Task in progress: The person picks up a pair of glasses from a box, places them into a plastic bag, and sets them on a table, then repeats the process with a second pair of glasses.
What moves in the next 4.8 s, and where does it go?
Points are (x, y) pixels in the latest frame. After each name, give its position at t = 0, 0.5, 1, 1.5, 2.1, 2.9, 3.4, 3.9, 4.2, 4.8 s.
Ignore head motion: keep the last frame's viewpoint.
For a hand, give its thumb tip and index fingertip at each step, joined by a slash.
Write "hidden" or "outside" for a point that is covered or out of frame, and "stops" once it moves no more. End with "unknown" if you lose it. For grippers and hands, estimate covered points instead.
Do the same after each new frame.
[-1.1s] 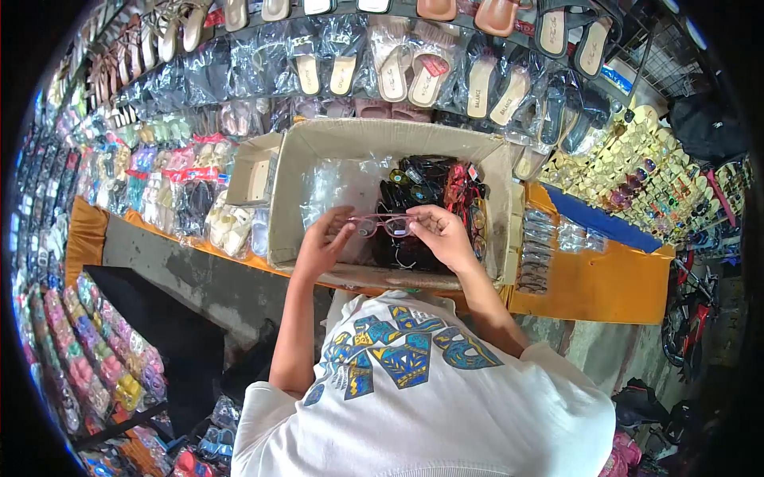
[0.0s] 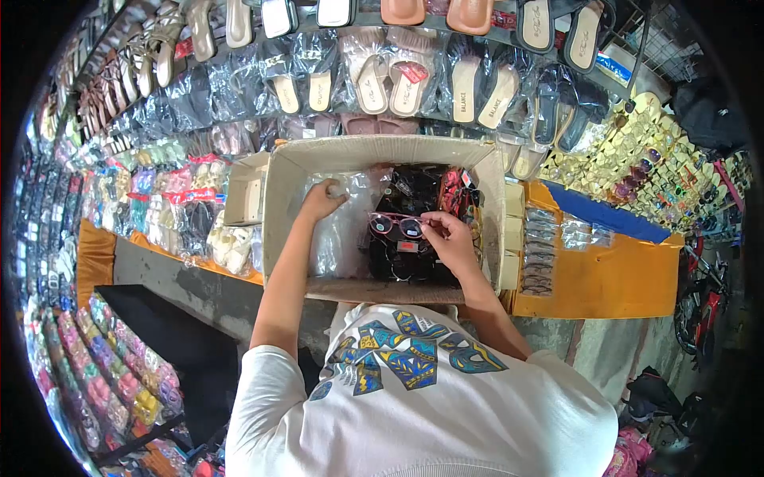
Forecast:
pink-framed glasses: (396, 224) (394, 220) (384, 225) (375, 232) (367, 249) (354, 309) (457, 377) (576, 335) (615, 297) (617, 296)
clear plastic bag: (350, 188) (304, 205) (287, 218) (318, 237) (351, 248) (353, 305) (455, 374) (575, 332) (615, 295) (617, 294)
left hand: (348, 202)/(336, 184) (266, 204)/(261, 178) (251, 242)/(236, 205) (303, 265)/(267, 215) (339, 275)/(309, 225) (343, 331)/(304, 288) (430, 392)/(402, 364) (558, 350)/(555, 323) (602, 304)/(599, 294) (607, 299)/(604, 294)
right hand: (424, 229)/(423, 219) (426, 225)/(424, 215) (424, 225)/(417, 214) (420, 232)/(414, 218) (411, 240)/(416, 232) (414, 288)/(400, 285) (491, 365)/(492, 353) (595, 330)/(596, 323) (628, 297)/(628, 290) (628, 296)/(628, 292)

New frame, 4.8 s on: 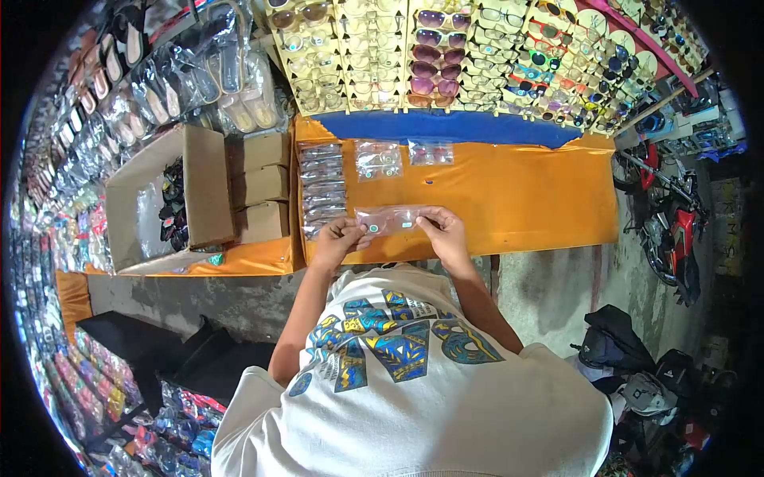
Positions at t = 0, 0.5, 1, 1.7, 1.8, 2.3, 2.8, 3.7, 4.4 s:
pink-framed glasses: (389, 222) (365, 255) (382, 211) (379, 177) stops
clear plastic bag: (388, 219) (366, 252) (383, 208) (379, 176) stops
left hand: (362, 228)/(362, 223) (342, 253)/(341, 248) (364, 214)/(357, 204) (366, 187)/(357, 179) (367, 187)/(356, 179) (370, 179)/(355, 168) (366, 175)/(353, 165) (363, 179)/(352, 169) (362, 180)/(354, 169)
right hand: (419, 220)/(419, 213) (391, 258)/(395, 250) (406, 217)/(408, 208) (399, 184)/(403, 170) (398, 184)/(404, 168) (395, 181)/(402, 160) (394, 178)/(402, 155) (394, 187)/(403, 165) (395, 187)/(405, 166)

